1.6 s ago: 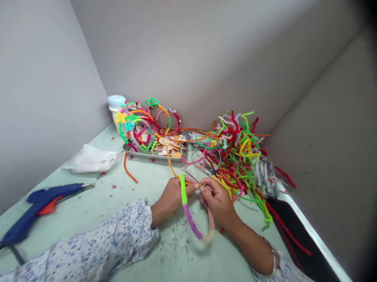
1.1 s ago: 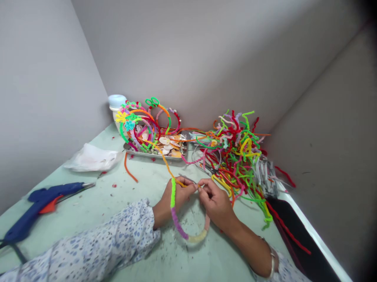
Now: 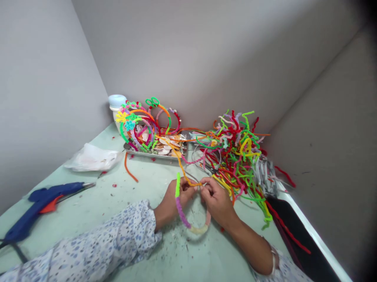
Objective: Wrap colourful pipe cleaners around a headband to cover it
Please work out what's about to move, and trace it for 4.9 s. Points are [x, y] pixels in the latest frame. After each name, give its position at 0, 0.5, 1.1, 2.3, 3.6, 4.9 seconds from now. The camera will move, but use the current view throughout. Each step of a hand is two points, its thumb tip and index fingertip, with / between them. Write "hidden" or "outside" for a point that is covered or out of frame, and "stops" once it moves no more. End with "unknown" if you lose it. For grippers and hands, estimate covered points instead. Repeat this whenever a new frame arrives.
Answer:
headband wrapped in green, purple and cream pipe cleaners: [200, 231] [203, 233] [211, 239] [208, 248] [198, 246] [190, 242]
long orange pipe cleaner: [181, 167] [193, 161] [194, 164] [196, 164] [196, 163] [194, 161]
left hand: [198, 187]/[198, 188] [197, 187]/[198, 190] [200, 189]/[194, 191] [198, 191]/[193, 190] [196, 187]/[191, 190] [192, 179]/[190, 185]
right hand: [204, 189]/[200, 185] [203, 189]/[199, 187] [201, 190]/[198, 188] [199, 193]/[197, 193] [199, 194]/[196, 191] [199, 192]/[197, 189]

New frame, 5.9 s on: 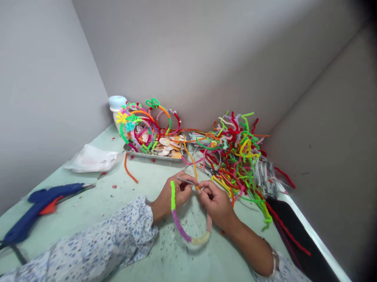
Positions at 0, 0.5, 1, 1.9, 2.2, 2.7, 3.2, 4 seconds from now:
headband wrapped in green, purple and cream pipe cleaners: [199, 241] [198, 242] [196, 243] [190, 238] [190, 237] [190, 237] [193, 233] [198, 237]
long orange pipe cleaner: [194, 163] [193, 163] [187, 167] [189, 167] [188, 167] [189, 168] [200, 180] [188, 172]
left hand: [191, 186]/[198, 184] [195, 185]/[200, 183] [196, 184]/[199, 187] [198, 185]/[202, 186] [197, 186]/[199, 185] [197, 185]/[203, 183] [194, 185]/[200, 179] [199, 186]/[200, 180]
right hand: [200, 191]/[199, 190] [201, 190]/[199, 189] [202, 191]/[200, 189] [204, 189]/[201, 185] [204, 190]/[201, 184] [206, 189]/[203, 183] [208, 186]/[206, 181] [207, 188]/[206, 183]

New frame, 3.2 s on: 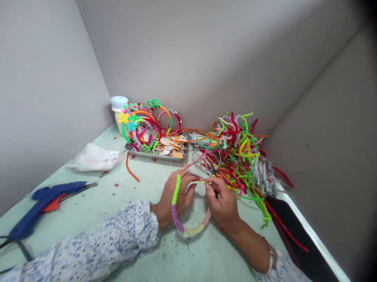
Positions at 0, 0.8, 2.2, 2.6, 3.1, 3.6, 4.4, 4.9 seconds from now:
headband wrapped in green, purple and cream pipe cleaners: [193, 232] [198, 236] [193, 235] [191, 237] [196, 231] [200, 229] [198, 230] [189, 235]
long orange pipe cleaner: [200, 180] [188, 172] [158, 186] [162, 186] [162, 189] [164, 189] [163, 201] [163, 204]
left hand: [194, 186]/[201, 180] [200, 186]/[200, 181] [196, 184]/[195, 186] [195, 187]/[195, 190] [193, 188]/[196, 189] [195, 188]/[197, 190] [197, 187]/[196, 187] [199, 187]/[195, 185]
right hand: [208, 187]/[206, 181] [207, 188]/[206, 183] [202, 189]/[199, 187] [201, 191]/[198, 188] [202, 190]/[199, 188] [201, 190]/[199, 189] [200, 192]/[198, 192] [198, 193]/[196, 192]

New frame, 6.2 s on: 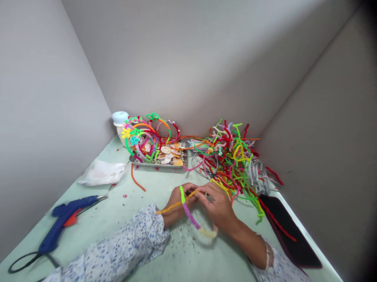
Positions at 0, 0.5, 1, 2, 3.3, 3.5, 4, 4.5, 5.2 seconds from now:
headband wrapped in green, purple and cream pipe cleaners: [207, 233] [203, 234] [196, 227] [193, 236] [200, 236] [200, 237] [196, 239] [195, 238] [193, 237]
long orange pipe cleaner: [175, 205] [214, 165] [178, 170] [191, 163] [193, 164] [193, 165] [193, 166] [192, 167] [189, 167]
left hand: [200, 197]/[202, 192] [201, 196]/[199, 185] [197, 189]/[194, 183] [196, 191]/[195, 186] [193, 193]/[199, 191] stops
right hand: [199, 193]/[195, 193] [211, 178]/[208, 183] [200, 191]/[197, 191] [199, 195]/[197, 196] [200, 193]/[199, 195] [200, 194]/[200, 195] [200, 195]/[199, 195] [201, 194]/[200, 194] [202, 194]/[199, 191]

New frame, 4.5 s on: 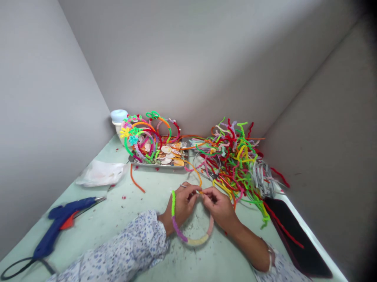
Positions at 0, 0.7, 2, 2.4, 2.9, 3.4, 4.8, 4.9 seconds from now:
headband wrapped in green, purple and cream pipe cleaners: [197, 242] [195, 242] [208, 247] [209, 245] [197, 241] [192, 240] [217, 222] [217, 223]
long orange pipe cleaner: [193, 167] [191, 167] [189, 173] [176, 184] [174, 185] [170, 179] [191, 172] [190, 173]
right hand: [204, 195]/[202, 195] [204, 195]/[201, 192] [211, 195]/[208, 190] [208, 194]/[205, 191] [205, 196]/[202, 193] [204, 197]/[202, 193] stops

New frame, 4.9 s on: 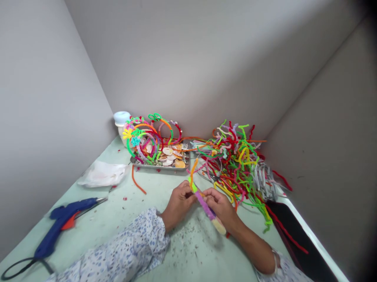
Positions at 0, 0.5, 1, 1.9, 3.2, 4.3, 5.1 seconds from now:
headband wrapped in green, purple and cream pipe cleaners: [219, 226] [216, 232] [204, 243] [201, 227] [200, 241] [193, 249] [202, 243]
long orange pipe cleaner: [191, 175] [180, 193] [174, 206] [178, 178] [191, 170] [198, 170] [201, 171]
left hand: [200, 195]/[202, 197] [202, 195]/[205, 195] [202, 196]/[203, 196] [192, 181]/[194, 188] [201, 194]/[198, 194] [197, 196]/[194, 195] [195, 196]/[201, 194]

